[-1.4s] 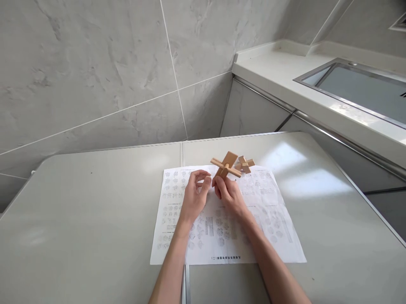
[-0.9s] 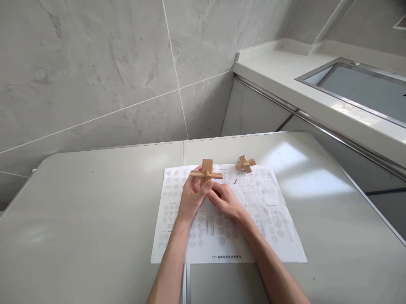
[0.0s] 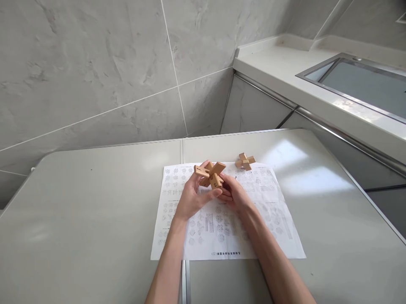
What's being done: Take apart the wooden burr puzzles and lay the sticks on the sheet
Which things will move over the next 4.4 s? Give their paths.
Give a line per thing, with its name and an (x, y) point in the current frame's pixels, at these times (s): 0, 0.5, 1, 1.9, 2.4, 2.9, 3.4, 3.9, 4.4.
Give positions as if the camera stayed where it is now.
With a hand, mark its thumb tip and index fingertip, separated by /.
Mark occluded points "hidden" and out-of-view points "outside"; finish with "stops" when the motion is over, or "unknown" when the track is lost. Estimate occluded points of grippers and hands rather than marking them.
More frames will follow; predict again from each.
flat wooden slat with side notch: (214, 172) (214, 168) (211, 171) (177, 169) (174, 172) (172, 173) stops
flat wooden slat with side notch: (214, 178) (209, 168) (209, 167) (216, 165) (214, 168) (211, 175) (206, 179) (202, 181) (202, 182)
flat wooden slat with closed slot: (207, 174) (209, 172) (211, 171) (218, 167) (216, 169) (214, 175) (210, 181) (208, 185) (213, 186)
left hand: (221, 189)/(211, 162) (212, 177)/(209, 169) (209, 176)/(206, 175) (179, 169)/(176, 171) (173, 173)/(172, 175) (171, 174)/(169, 177) (189, 168)/(193, 171) (197, 175)/(200, 177) (196, 174)/(199, 177)
right hand: (219, 172)/(223, 189) (219, 171)/(220, 186) (219, 171)/(218, 186) (222, 170)/(215, 175) (221, 172)/(221, 184) (219, 177)/(222, 190) (217, 178)/(218, 193) (221, 181)/(204, 174) (218, 184)/(212, 180)

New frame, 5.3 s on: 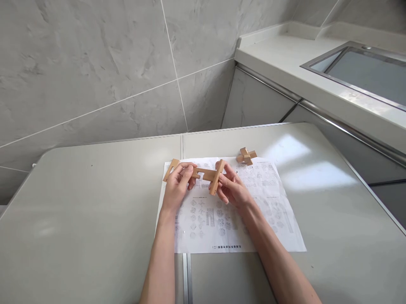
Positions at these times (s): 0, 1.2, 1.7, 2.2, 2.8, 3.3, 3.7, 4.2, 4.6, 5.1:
flat wooden slat with side notch: (200, 173) (204, 175) (205, 175) (201, 179) (192, 176) (185, 168) (178, 172) stops
flat wooden slat with closed slot: (217, 177) (216, 177) (214, 177) (210, 177) (197, 175) (190, 170) (186, 170) stops
thick pale notched wooden stick: (247, 156) (247, 156) (247, 156) (247, 156) (247, 156) (247, 156) (247, 156) (247, 156) (246, 157) (222, 173)
thick pale notched wooden stick: (246, 156) (246, 156) (246, 156) (246, 156) (246, 156) (246, 156) (246, 156) (246, 156) (244, 156) (220, 174)
pale wooden stick with narrow neck: (245, 158) (245, 158) (245, 158) (245, 158) (245, 158) (245, 158) (245, 158) (245, 158) (245, 158) (224, 172)
left hand: (194, 166)/(197, 169) (204, 177)/(200, 176) (205, 182)/(204, 177) (207, 180)/(206, 174) (198, 177)/(202, 168) (193, 171)/(191, 162) (216, 176)/(214, 175) (216, 177)/(214, 176) (219, 180)/(217, 179) (214, 170)/(231, 182)
right hand: (217, 176)/(215, 171) (216, 170)/(216, 166) (216, 170)/(214, 164) (214, 172)/(209, 165) (211, 173)/(206, 169) (212, 173)/(206, 171) (222, 162)/(218, 165) (251, 151)/(238, 160) (245, 154)/(242, 167) (224, 178)/(231, 196)

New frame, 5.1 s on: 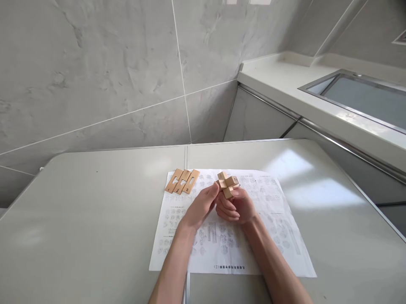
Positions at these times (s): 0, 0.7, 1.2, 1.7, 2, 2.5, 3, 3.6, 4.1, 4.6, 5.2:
thick pale notched wooden stick: (227, 184) (216, 183) (213, 178) (210, 182) (202, 173) (208, 182) (210, 181) (215, 185) (219, 191) (217, 193) (216, 197)
thick pale notched wooden stick: (225, 185) (217, 184) (215, 182) (213, 181) (212, 186) (214, 190) (227, 190) (225, 190) (228, 192) (226, 193) (226, 196)
pale wooden stick with narrow neck: (229, 183) (216, 176) (213, 174) (210, 174) (204, 174) (214, 175) (232, 172) (232, 169) (231, 171) (229, 171) (226, 174)
left hand: (220, 180)/(236, 194) (224, 189)/(218, 171) (224, 186)/(211, 168) (218, 185)/(209, 167) (208, 179)/(205, 164) (210, 181)/(209, 167) (218, 188)/(210, 171) (224, 195)/(219, 177) (227, 204)/(225, 181) (224, 205)/(224, 182) (225, 211)/(225, 188)
right hand: (229, 189)/(235, 209) (211, 187)/(214, 198) (213, 183)/(209, 180) (212, 185)/(207, 176) (211, 186)/(205, 178) (216, 181)/(211, 192) (232, 172)/(224, 182) (231, 170)/(216, 167) (231, 173)/(211, 171) (228, 175)/(209, 175) (225, 178)/(209, 182)

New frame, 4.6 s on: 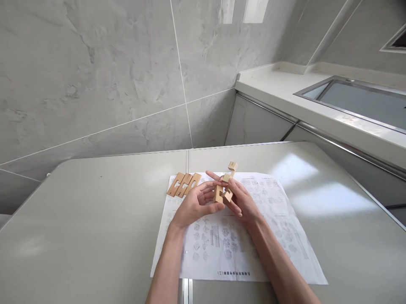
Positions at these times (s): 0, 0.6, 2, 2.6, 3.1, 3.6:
thick pale notched wooden stick: (219, 194) (218, 199) (206, 186) (207, 190) (203, 191) (201, 191)
thick pale notched wooden stick: (228, 195) (227, 198) (214, 184) (212, 188) (210, 188) (207, 191)
pale wooden stick with narrow neck: (230, 173) (227, 176) (234, 173) (221, 179) (219, 182) (212, 190)
left hand: (225, 206)/(225, 184) (226, 212)/(226, 190) (219, 194)/(207, 175) (215, 199)/(209, 179) (210, 198)/(208, 180) (195, 186)/(194, 175)
right hand: (229, 176)/(211, 178) (226, 180)/(211, 184) (229, 175)/(221, 181) (221, 183)/(223, 189) (219, 185)/(220, 186) (213, 190)/(214, 196)

